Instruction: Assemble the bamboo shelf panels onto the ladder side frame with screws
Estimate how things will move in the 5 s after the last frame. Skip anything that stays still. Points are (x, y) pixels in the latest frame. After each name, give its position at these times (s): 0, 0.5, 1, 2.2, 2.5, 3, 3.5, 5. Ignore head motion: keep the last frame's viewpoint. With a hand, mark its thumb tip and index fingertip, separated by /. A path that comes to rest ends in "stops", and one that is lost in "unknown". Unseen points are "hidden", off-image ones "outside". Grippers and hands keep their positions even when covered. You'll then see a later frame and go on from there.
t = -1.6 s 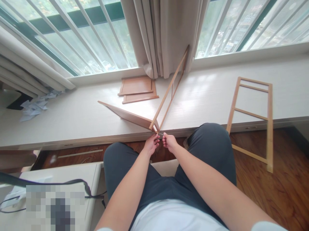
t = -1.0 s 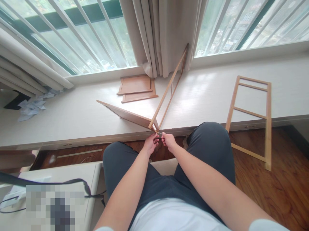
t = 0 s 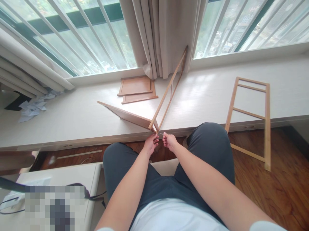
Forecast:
small metal hex key: (161, 134) (162, 129) (158, 125) (158, 125) (158, 126) (158, 125) (157, 125) hidden
right hand: (164, 132)/(164, 137) (166, 122)/(164, 133) (161, 121)/(161, 133) (160, 124)/(161, 131) (161, 123)/(162, 134) stops

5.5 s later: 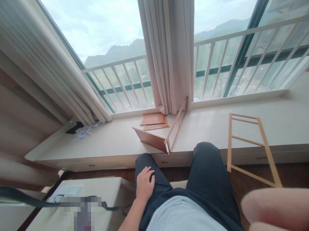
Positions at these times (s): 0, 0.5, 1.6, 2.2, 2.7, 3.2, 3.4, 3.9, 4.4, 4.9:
bamboo ladder side frame with attached panel: (174, 124) (174, 124) (175, 125) (172, 133) (167, 135) stops
small metal hex key: hidden (202, 157) (201, 168) (201, 169) (200, 168) (201, 168) (201, 167) (205, 169) hidden hidden
left hand: (154, 177)/(156, 172) (166, 144)/(166, 138) (151, 142)/(153, 141) (136, 141)/(139, 140) (130, 141)/(133, 139) (139, 153)/(140, 146) (150, 171)/(152, 167) (165, 167)/(166, 170) (179, 172)/(180, 174) (191, 166)/(192, 168)

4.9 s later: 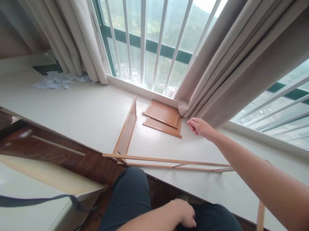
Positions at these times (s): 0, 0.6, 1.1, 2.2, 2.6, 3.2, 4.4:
bamboo shelf panel: (163, 114) (161, 113) (160, 111) (179, 136) (176, 133) (174, 135) (182, 145)
left hand: (196, 228)/(195, 227) (202, 204)/(202, 203) (200, 201)/(200, 199) (204, 218)/(201, 214) (198, 215)/(196, 211) (201, 205)/(202, 203) (180, 181)/(183, 178)
right hand: (189, 121)/(188, 126) (172, 128)/(178, 128) (176, 123)/(179, 124) (207, 139)/(221, 146) (197, 139)/(206, 148) (190, 147)/(195, 155) (186, 167)/(187, 171)

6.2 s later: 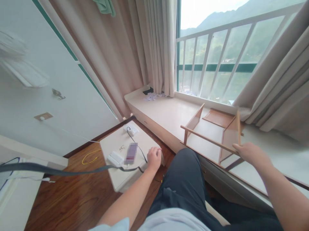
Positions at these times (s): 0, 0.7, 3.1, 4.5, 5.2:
bamboo shelf panel: (231, 136) (231, 137) hidden (237, 129) (241, 129)
small metal screw: hidden hidden (163, 148) (236, 148) (245, 152)
left hand: (159, 151)/(161, 151) (121, 147)/(122, 146) (164, 148)/(164, 148) (234, 149)/(237, 144) (246, 154)/(244, 154)

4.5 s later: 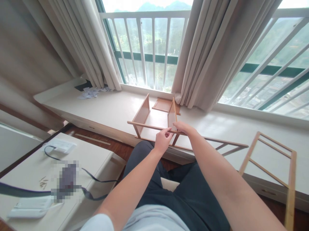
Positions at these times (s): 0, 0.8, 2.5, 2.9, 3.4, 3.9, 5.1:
left hand: (172, 133)/(172, 128) (178, 134)/(177, 135) (177, 134)/(175, 133) (177, 134)/(176, 131) (176, 135)/(175, 131) (176, 136)/(175, 130) (174, 134)/(180, 120)
right hand: (174, 123)/(175, 129) (176, 124)/(176, 123) (175, 124)/(176, 124) (174, 124)/(176, 124) (174, 125)/(174, 125) (174, 126)/(173, 124) (172, 124)/(170, 124)

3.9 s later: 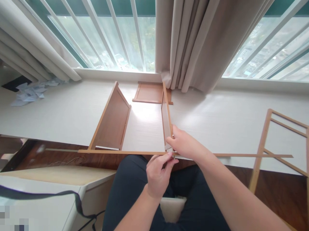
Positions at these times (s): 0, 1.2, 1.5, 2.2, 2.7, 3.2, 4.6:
bamboo shelf panel: (167, 117) (165, 112) (166, 112) (169, 118) (169, 121) stops
left hand: (174, 160)/(172, 154) (171, 154)/(178, 131) (171, 155)/(178, 133) (172, 158)/(179, 137) (173, 160)/(178, 138) (175, 162)/(179, 138) (171, 156)/(179, 138)
right hand: (169, 138)/(166, 132) (165, 136)/(162, 133) (166, 137)/(165, 135) (173, 144)/(173, 143) (204, 152)/(191, 138) (180, 171)/(179, 178) (172, 170)/(177, 187)

